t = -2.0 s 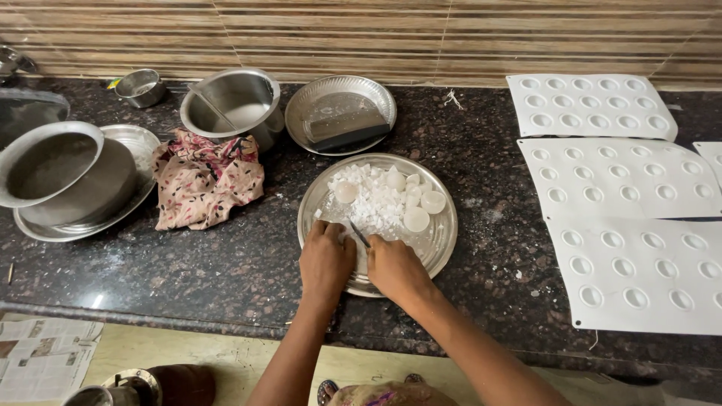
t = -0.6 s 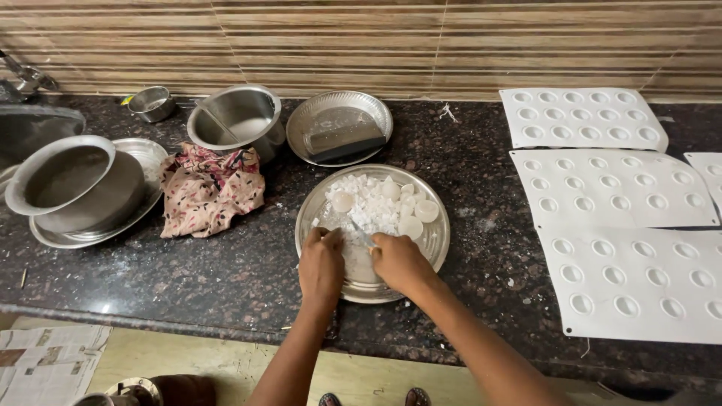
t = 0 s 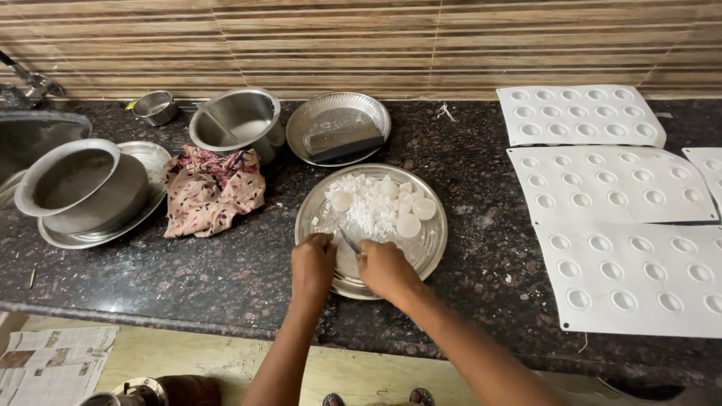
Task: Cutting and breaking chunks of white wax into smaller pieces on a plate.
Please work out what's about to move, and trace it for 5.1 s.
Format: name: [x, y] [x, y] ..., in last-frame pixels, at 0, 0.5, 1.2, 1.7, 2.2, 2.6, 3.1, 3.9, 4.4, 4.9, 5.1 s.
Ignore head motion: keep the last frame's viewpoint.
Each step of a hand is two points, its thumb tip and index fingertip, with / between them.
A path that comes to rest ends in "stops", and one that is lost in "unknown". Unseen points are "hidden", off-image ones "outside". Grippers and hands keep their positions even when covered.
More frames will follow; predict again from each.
blue-handled knife: [352, 245] [345, 247] [337, 240] [341, 243] [351, 244] [343, 245] [340, 241] [341, 243] [345, 247] [382, 278] [353, 256]
right hand: [362, 258]/[360, 250] [360, 264]/[356, 257] [346, 250]/[348, 251] [356, 260]/[355, 257] [359, 256]/[359, 253] [357, 259]/[351, 252] [353, 255]/[352, 254] [355, 259]/[352, 255] [360, 266]/[357, 264] [365, 257]/[360, 261] [357, 264]/[355, 257]

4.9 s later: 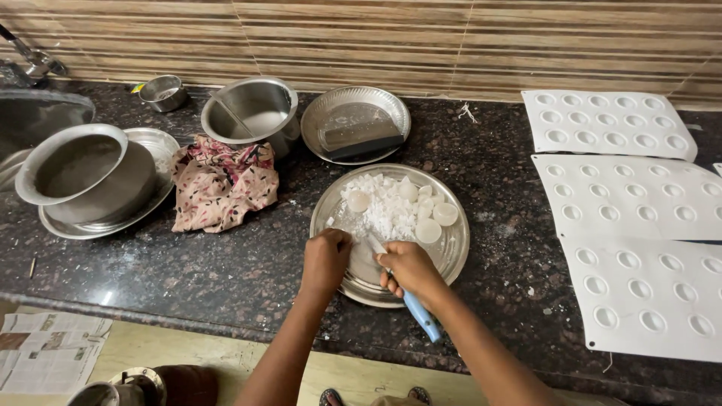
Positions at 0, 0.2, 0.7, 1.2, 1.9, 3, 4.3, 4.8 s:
blue-handled knife: [397, 280] [369, 256] [360, 246] [355, 240] [370, 245] [359, 243] [363, 246] [368, 244]

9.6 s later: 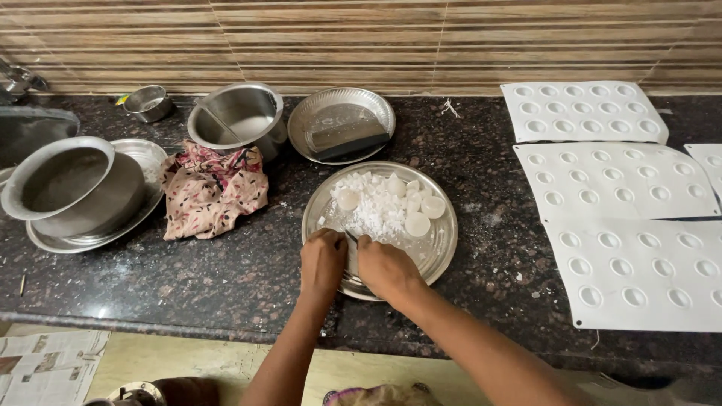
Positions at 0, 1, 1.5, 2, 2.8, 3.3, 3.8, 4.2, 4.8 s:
right hand: [371, 258]/[373, 250] [363, 253]/[364, 255] [372, 248]/[380, 240] [371, 260]/[371, 259] [358, 247]/[358, 246] [380, 260]/[376, 253] [373, 252]/[376, 252] [374, 257]/[372, 253] [367, 255]/[364, 250]

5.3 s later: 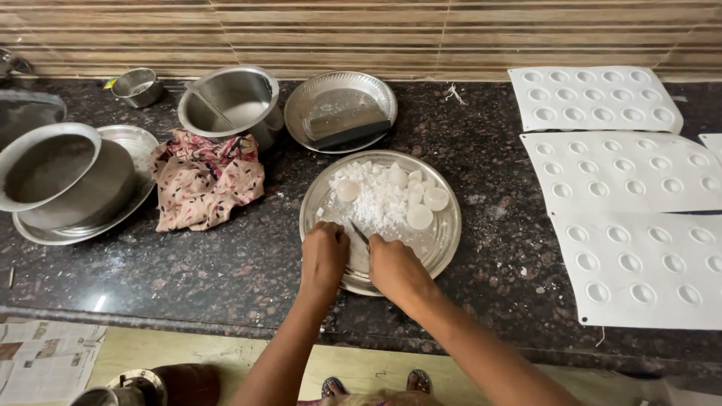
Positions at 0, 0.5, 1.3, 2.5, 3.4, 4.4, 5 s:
blue-handled knife: [362, 236] [351, 236] [348, 230] [354, 239] [352, 239] [356, 237] [357, 233]
right hand: [374, 251]/[375, 250] [369, 258]/[369, 254] [360, 247]/[359, 245] [366, 254]/[367, 248] [369, 258]/[365, 254] [372, 258]/[371, 251] [375, 253]/[372, 247]

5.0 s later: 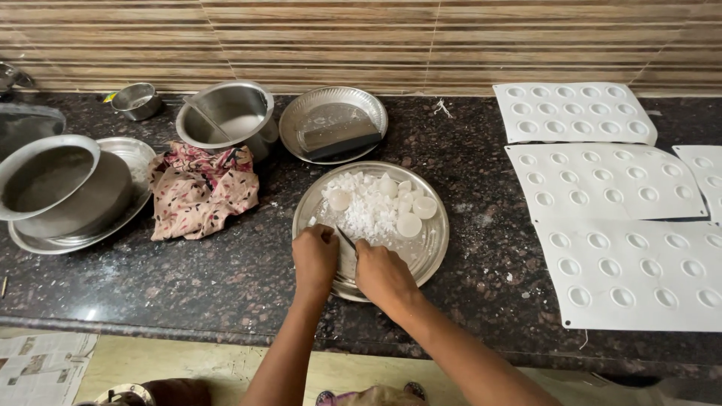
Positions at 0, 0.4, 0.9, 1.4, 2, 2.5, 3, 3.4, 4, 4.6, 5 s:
blue-handled knife: [349, 240] [347, 242] [342, 239] [352, 244] [346, 241] [340, 236] [354, 253] [343, 244] [339, 241] [351, 252] [389, 263]
left hand: [331, 235]/[330, 230] [331, 236]/[331, 231] [330, 234]/[328, 234] [330, 234]/[330, 229] [330, 235]/[330, 232] [328, 233]/[328, 233] [328, 241]/[326, 239] [328, 237]/[326, 239] [327, 237]/[327, 239] [327, 238]/[328, 230] [286, 261]/[290, 243]
right hand: [366, 259]/[364, 254] [364, 261]/[361, 256] [355, 251]/[354, 250] [368, 263]/[368, 258] [364, 259]/[360, 255] [355, 250]/[352, 245] [374, 272]/[373, 269] [359, 262]/[359, 256] [354, 255]/[352, 252] [372, 268]/[364, 262] [364, 263]/[365, 262]

